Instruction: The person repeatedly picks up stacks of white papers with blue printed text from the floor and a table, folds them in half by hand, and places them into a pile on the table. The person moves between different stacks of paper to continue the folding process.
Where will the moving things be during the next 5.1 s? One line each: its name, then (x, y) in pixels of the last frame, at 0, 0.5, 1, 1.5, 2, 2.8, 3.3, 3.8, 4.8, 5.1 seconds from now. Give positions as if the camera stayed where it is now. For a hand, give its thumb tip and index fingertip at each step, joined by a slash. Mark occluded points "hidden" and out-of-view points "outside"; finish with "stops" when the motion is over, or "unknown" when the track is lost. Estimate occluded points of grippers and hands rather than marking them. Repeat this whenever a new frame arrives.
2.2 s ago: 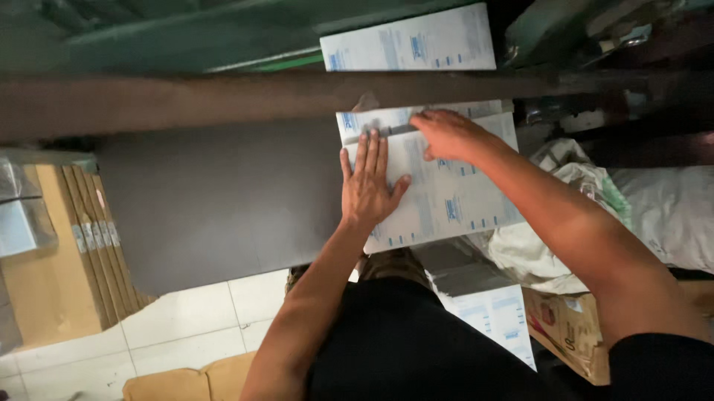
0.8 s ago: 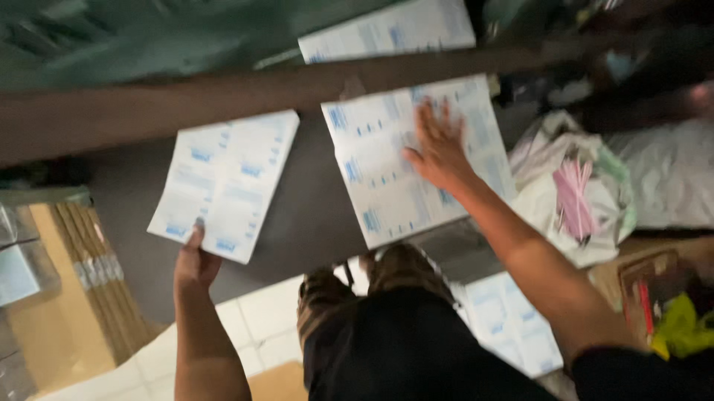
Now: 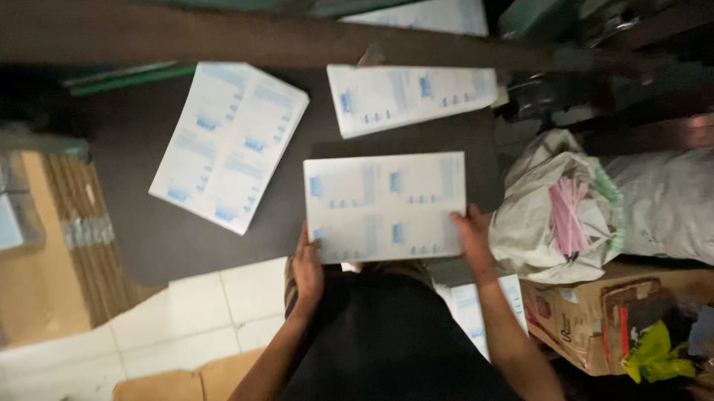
thick stack of blue-printed white sheets: (386, 207) (372, 239) (388, 186) (375, 186) (376, 178) (393, 193) (317, 253) (137, 387) (21, 314) (26, 312)
left hand: (314, 247)/(307, 225) (312, 257)/(316, 258) (331, 272)/(295, 231) (322, 247)/(275, 212) (320, 240)/(284, 209) (307, 249)/(284, 206) (224, 324)/(226, 296) outside (33, 353)/(45, 347) (43, 351)/(53, 348)
right hand: (451, 219)/(460, 211) (416, 232)/(434, 221) (453, 227)/(458, 202) (433, 218)/(456, 186) (434, 203)/(453, 188) (448, 202)/(464, 184) (419, 230)/(410, 210) (175, 324)/(176, 309) (8, 276)/(18, 267) (12, 274)/(21, 264)

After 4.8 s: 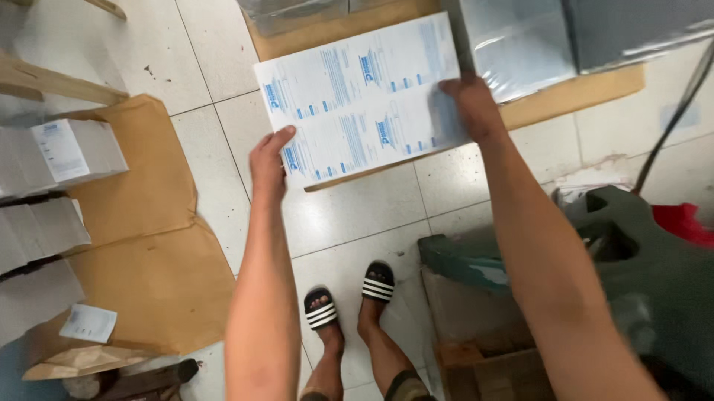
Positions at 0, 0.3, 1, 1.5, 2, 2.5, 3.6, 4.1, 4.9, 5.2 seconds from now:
thick stack of blue-printed white sheets: (363, 100) (359, 98) (400, 110) stops
left hand: (294, 135)/(296, 136) (289, 134)/(289, 136) outside outside outside outside outside outside outside outside
right hand: (442, 89)/(442, 83) (441, 88)/(443, 80) outside outside outside outside outside outside outside outside

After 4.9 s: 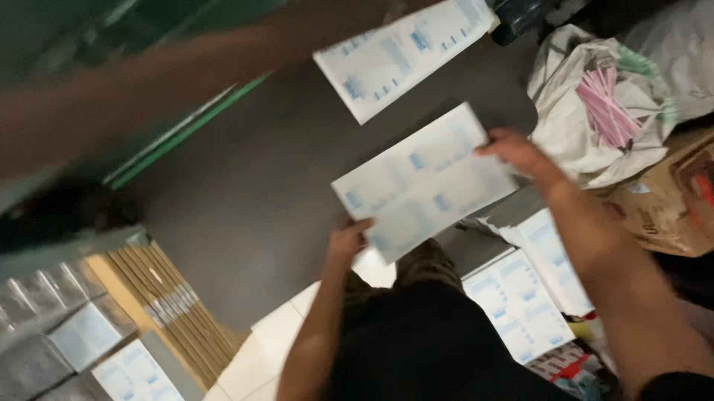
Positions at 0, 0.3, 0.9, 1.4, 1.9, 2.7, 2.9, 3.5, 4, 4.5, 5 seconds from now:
thin stack of blue-printed white sheets: (424, 182) (452, 120) (456, 109) (455, 120) stops
loose stack of blue-printed white sheets: (515, 307) (515, 307) (515, 307) (515, 307) (515, 307) (528, 306) (552, 336) (379, 357) (285, 323) (282, 264) (272, 246)
left hand: (374, 227)/(363, 225) (397, 171)/(399, 172) (412, 148)/(389, 162) (328, 265)/(325, 261) (365, 321)/(356, 307) (404, 365)/(395, 348) (466, 392)/(468, 364) (378, 400)/(361, 365) outside/(191, 375) (250, 310)/(242, 297) (241, 275)/(229, 268)
right hand: (466, 154)/(475, 145) (500, 88)/(505, 82) (490, 134)/(500, 154) (529, 324)/(538, 327) (521, 371)/(530, 384) (540, 346)/(540, 339) (538, 359)/(562, 350) (491, 367)/(514, 292) (378, 270)/(354, 254) (344, 237)/(359, 208) (282, 250)/(308, 234)

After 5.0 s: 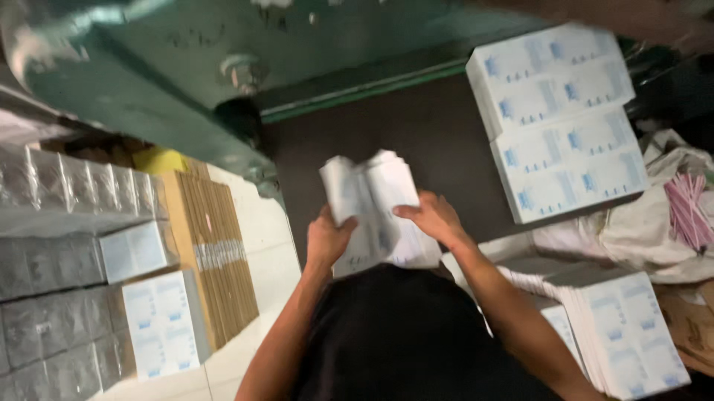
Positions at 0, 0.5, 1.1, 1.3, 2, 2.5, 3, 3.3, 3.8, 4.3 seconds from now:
loose stack of blue-printed white sheets: (377, 214) (391, 208) (385, 186) (393, 207) (383, 202) (393, 236) (354, 230) (366, 221) (390, 206) (397, 230)
left hand: (351, 226)/(332, 220) (339, 270)/(301, 227) (329, 237)/(310, 216) (336, 265)/(302, 228) (342, 224)/(321, 210) (416, 213)/(397, 185) (311, 215)/(298, 209) (321, 218)/(308, 216) (336, 265)/(307, 229) (360, 293)/(351, 252)
right hand: (397, 216)/(415, 214) (457, 242)/(469, 198) (450, 215)/(466, 197) (455, 225)/(468, 202) (436, 188)/(439, 168) (400, 202)/(388, 193) (427, 199)/(416, 204) (413, 212)/(416, 208) (448, 232)/(452, 212) (459, 247)/(469, 230)

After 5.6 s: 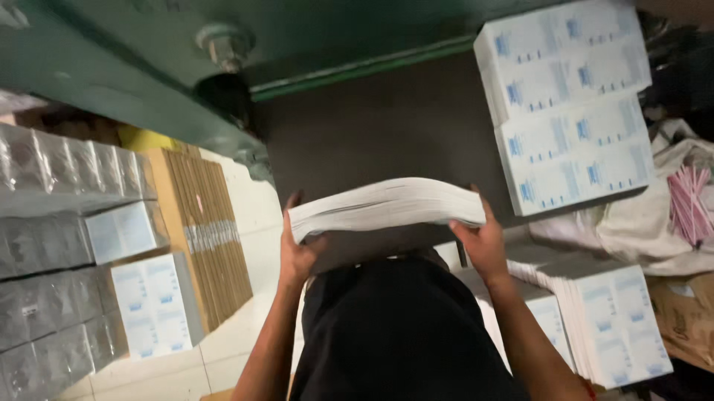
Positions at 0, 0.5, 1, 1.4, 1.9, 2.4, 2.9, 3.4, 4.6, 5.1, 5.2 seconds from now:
loose stack of blue-printed white sheets: (387, 207) (389, 190) (384, 195) (379, 187) (381, 206) (366, 180) (376, 206) (373, 207) (384, 224) (377, 197) (378, 194)
left hand: (324, 240)/(291, 198) (334, 239)/(296, 208) (326, 236)/(295, 202) (326, 233)/(298, 203) (322, 246)/(288, 211) (317, 208)/(303, 197) (325, 218)/(306, 203) (339, 221)/(320, 208) (332, 269)/(286, 233) (325, 248)/(297, 222) (326, 247)/(297, 223)
right hand: (449, 227)/(470, 196) (452, 214)/(468, 184) (441, 208)/(450, 177) (437, 219)/(449, 191) (440, 220)/(454, 179) (422, 182)/(433, 169) (414, 201)/(422, 193) (425, 204)/(431, 209) (447, 227)/(465, 183) (447, 215)/(461, 195) (448, 214)/(461, 191)

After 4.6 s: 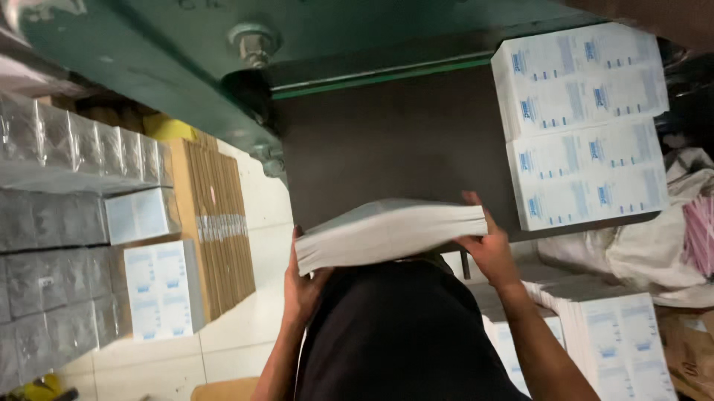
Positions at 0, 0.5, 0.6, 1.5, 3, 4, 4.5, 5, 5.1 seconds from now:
loose stack of blue-printed white sheets: (390, 232) (385, 205) (387, 202) (393, 215) (382, 188) (398, 252) (391, 226) (385, 230) (388, 240)
left hand: (336, 272)/(294, 232) (330, 250)/(306, 223) (332, 249)/(306, 224) (334, 257)/(304, 216) (353, 202)/(337, 193) (374, 249)/(345, 226) (369, 249)/(356, 232) (359, 293)/(311, 246) (358, 295)/(311, 248)
right hand: (452, 240)/(473, 198) (453, 229)/(469, 210) (454, 228)/(469, 206) (447, 229)/(472, 195) (415, 215)/(426, 191) (414, 235)/(411, 231) (419, 240)/(422, 240) (439, 269)/(455, 226) (441, 262)/(456, 219)

